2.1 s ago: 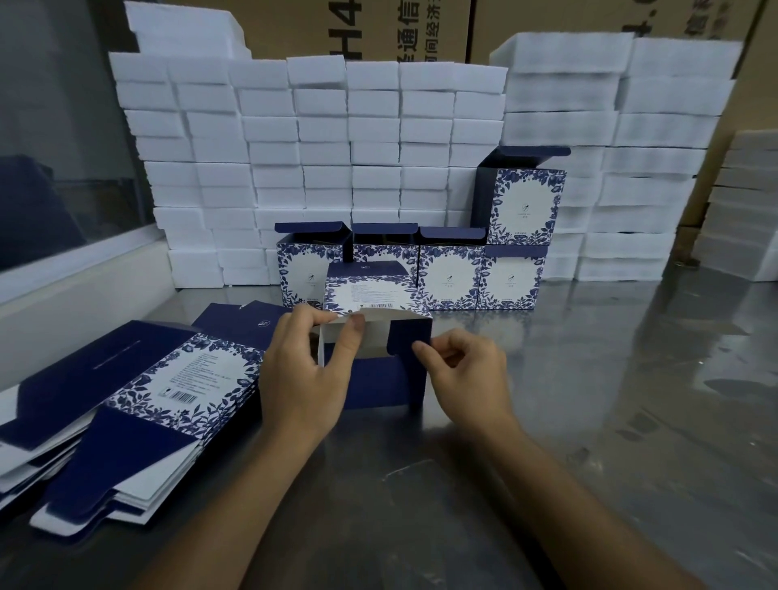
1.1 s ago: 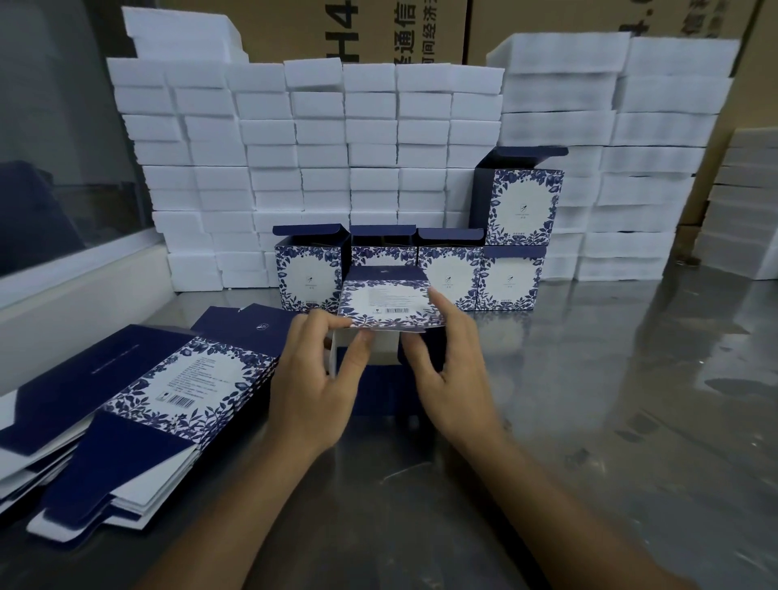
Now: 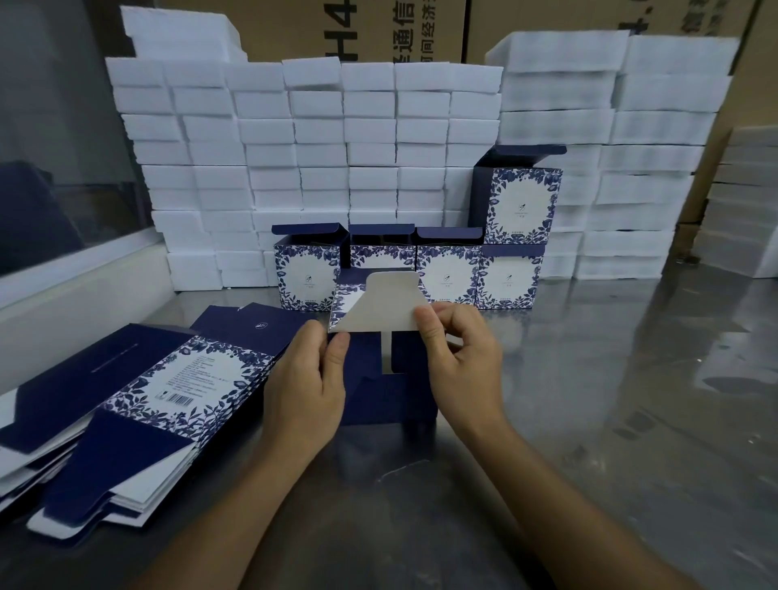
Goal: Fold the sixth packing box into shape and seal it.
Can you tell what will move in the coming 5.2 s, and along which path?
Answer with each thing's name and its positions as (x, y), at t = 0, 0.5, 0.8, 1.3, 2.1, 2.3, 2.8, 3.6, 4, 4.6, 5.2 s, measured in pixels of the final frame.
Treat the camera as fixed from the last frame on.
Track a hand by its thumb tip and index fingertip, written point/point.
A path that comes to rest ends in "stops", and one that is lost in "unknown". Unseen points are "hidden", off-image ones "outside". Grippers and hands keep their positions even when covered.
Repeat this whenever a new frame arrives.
navy and white floral packing box: (384, 342) (384, 339) (390, 336) (393, 334) (385, 337) (379, 338) (375, 337) (380, 338) (381, 336) (383, 339) (376, 305)
left hand: (341, 330)/(324, 361) (352, 349)/(331, 382) (356, 357)/(335, 395) (360, 380)/(340, 400) (335, 347)/(353, 314) (338, 331)/(347, 321) (348, 332)/(356, 326) (356, 338)/(349, 323) (372, 374)/(329, 307) (365, 361)/(328, 327) (356, 363)/(338, 321)
right hand: (426, 306)/(421, 331) (425, 306)/(423, 332) (432, 304)/(430, 331) (437, 303)/(433, 329) (437, 326)/(415, 324) (416, 331)/(403, 323) (375, 334)/(368, 332) (419, 324)/(419, 322) (393, 366)/(416, 342) (385, 358)/(424, 359) (409, 326)/(413, 322)

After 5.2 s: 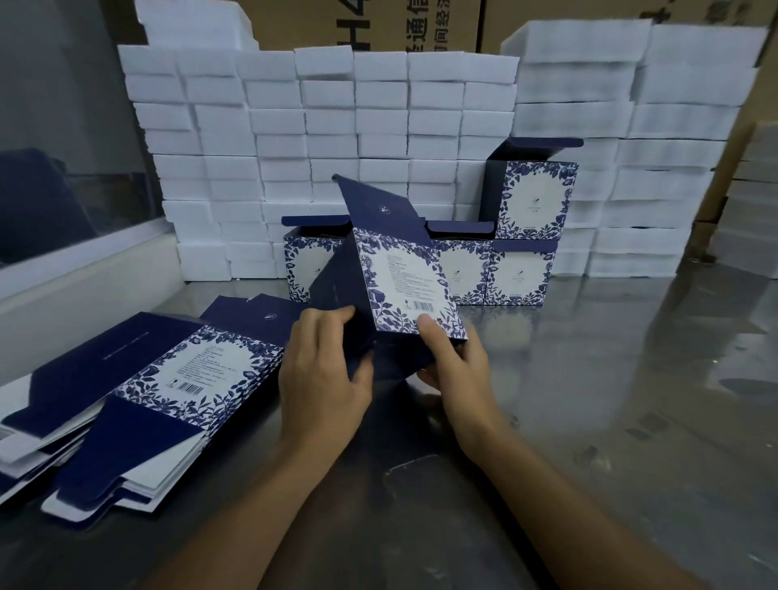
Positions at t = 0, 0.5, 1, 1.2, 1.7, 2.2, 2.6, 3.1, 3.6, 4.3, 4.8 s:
navy and white floral packing box: (387, 298) (378, 297) (390, 303) (388, 314) (381, 326) (375, 310) (378, 317) (390, 323) (395, 324) (396, 324) (384, 333)
left hand: (365, 356)/(348, 314) (387, 337)/(382, 311) (389, 336)/(348, 294) (356, 316)/(344, 326) (409, 373)/(324, 297) (398, 371)/(327, 279) (383, 379)/(342, 281) (395, 386)/(348, 281) (414, 390)/(355, 279) (364, 315)/(356, 307) (316, 291)/(311, 262)
right hand: (420, 320)/(423, 316) (434, 347)/(419, 323) (450, 309)/(410, 313) (435, 315)/(415, 317) (430, 327)/(433, 318) (418, 315)/(399, 372) (402, 346)/(409, 389) (431, 340)/(448, 376) (461, 325)/(470, 354) (449, 292)/(434, 304) (439, 302)/(420, 317)

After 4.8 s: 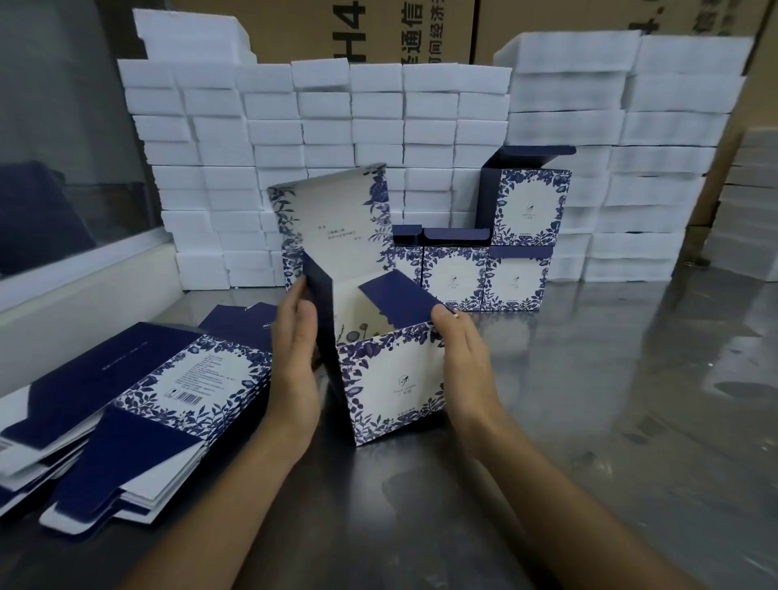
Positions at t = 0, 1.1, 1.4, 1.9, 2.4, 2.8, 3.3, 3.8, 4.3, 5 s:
navy and white floral packing box: (381, 341) (384, 332) (386, 333) (379, 341) (373, 342) (377, 348) (370, 344) (382, 353) stops
left hand: (314, 300)/(309, 272) (341, 332)/(328, 371) (321, 327)/(313, 361) (299, 340)/(306, 359) (296, 308)/(333, 316) (299, 315)/(342, 327) (322, 315)/(321, 314) (331, 310)/(336, 338) (353, 317)/(357, 306) (362, 326)/(369, 327)
right hand: (435, 310)/(417, 324) (420, 303)/(433, 302) (429, 308)/(430, 312) (424, 313)/(422, 309) (425, 312)/(419, 315) (437, 315)/(419, 323) (432, 323)/(413, 326) (438, 305)/(404, 315) (466, 334)/(439, 311) (386, 330)/(376, 329)

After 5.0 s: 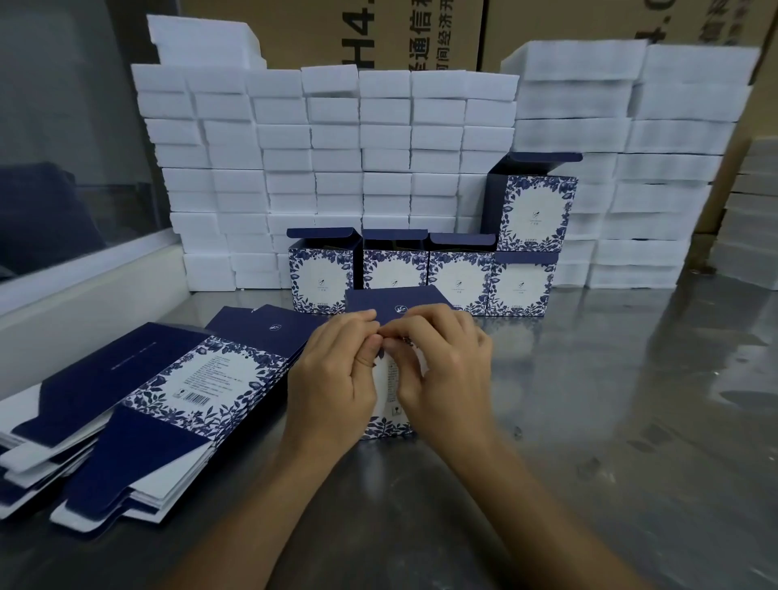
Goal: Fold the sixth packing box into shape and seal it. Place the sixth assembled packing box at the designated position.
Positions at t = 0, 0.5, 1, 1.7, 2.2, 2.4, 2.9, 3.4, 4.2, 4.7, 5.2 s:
navy and white floral packing box: (391, 362) (400, 361) (408, 362) (405, 362) (393, 365) (399, 362) (400, 361) (401, 358) (403, 351) (408, 337) (436, 222)
left hand: (370, 330)/(377, 330) (368, 330)/(376, 327) (362, 332)/(370, 330) (375, 334)/(372, 310) (385, 338)/(368, 301) (389, 333)/(392, 306) (371, 331)/(385, 314) (361, 324)/(377, 320) (375, 339)/(376, 308) (419, 367)/(399, 306) (353, 346)/(358, 366)
right hand: (394, 335)/(384, 333) (437, 327)/(428, 326) (472, 311)/(459, 308) (477, 314)/(452, 327) (412, 339)/(452, 288) (388, 346)/(401, 312) (393, 332)/(391, 328) (412, 329)/(415, 325) (448, 329)/(442, 306) (370, 382)/(455, 300) (395, 268)/(497, 185)

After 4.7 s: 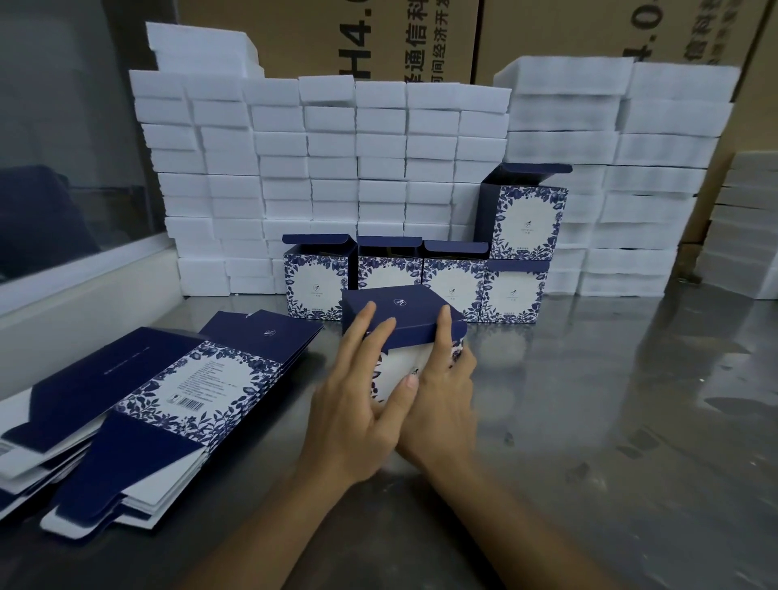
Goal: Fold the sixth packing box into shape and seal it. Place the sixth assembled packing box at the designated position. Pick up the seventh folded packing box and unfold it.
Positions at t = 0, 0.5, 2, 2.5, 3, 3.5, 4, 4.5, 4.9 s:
navy and white floral packing box: (402, 343) (423, 226) (466, 218) stops
navy and white floral packing box: (158, 381) (158, 381) (158, 381) (158, 381) (164, 390) (164, 381) (263, 330) (359, 306) (406, 343)
left hand: (412, 373)/(393, 313) (348, 352)/(352, 372) (349, 362)/(350, 383) (334, 372)/(315, 347) (278, 366)/(244, 372) (251, 388)/(239, 340) (315, 379)/(338, 328) (368, 359)/(352, 326) (323, 368)/(308, 310)
right hand: (364, 388)/(448, 307) (389, 275)/(489, 195) (427, 345)/(424, 353) (442, 357)/(436, 365) (438, 355)/(432, 366) (437, 355)/(431, 367) (384, 348)/(376, 369) (460, 328)/(443, 331) (517, 330)/(505, 351)

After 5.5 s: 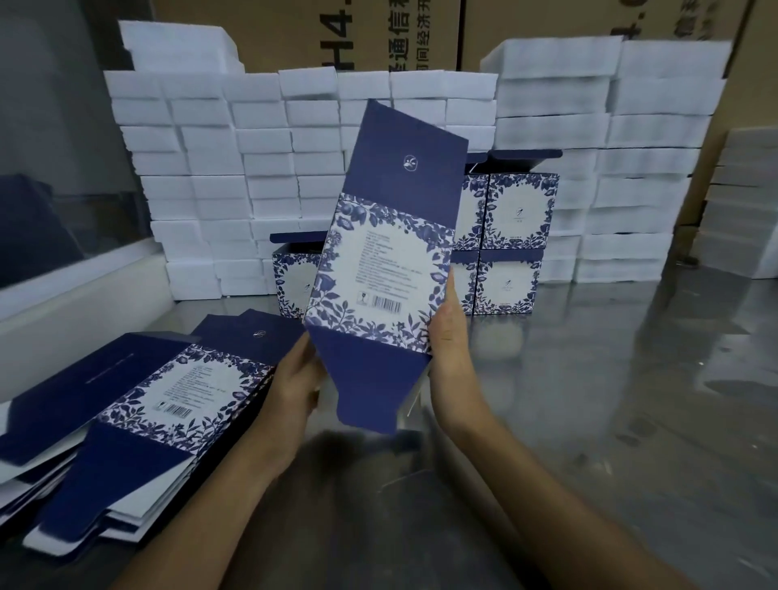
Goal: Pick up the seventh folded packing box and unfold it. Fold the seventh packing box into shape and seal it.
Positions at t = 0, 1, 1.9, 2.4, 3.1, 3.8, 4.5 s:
navy and white floral packing box: (383, 277) (372, 317) (366, 338) (368, 327) (336, 324) (357, 321) (359, 312)
left hand: (342, 341)/(359, 333) (354, 347)/(354, 295) (311, 321)/(324, 327) (291, 312)/(308, 339) (249, 310)/(274, 338) (327, 337)/(333, 375) (344, 351)/(354, 366)
right hand: (435, 300)/(439, 267) (426, 303)/(406, 291) (384, 338)/(393, 306) (452, 298)/(479, 276) (377, 352)/(387, 307) (407, 335)/(417, 350) (375, 362)/(379, 404)

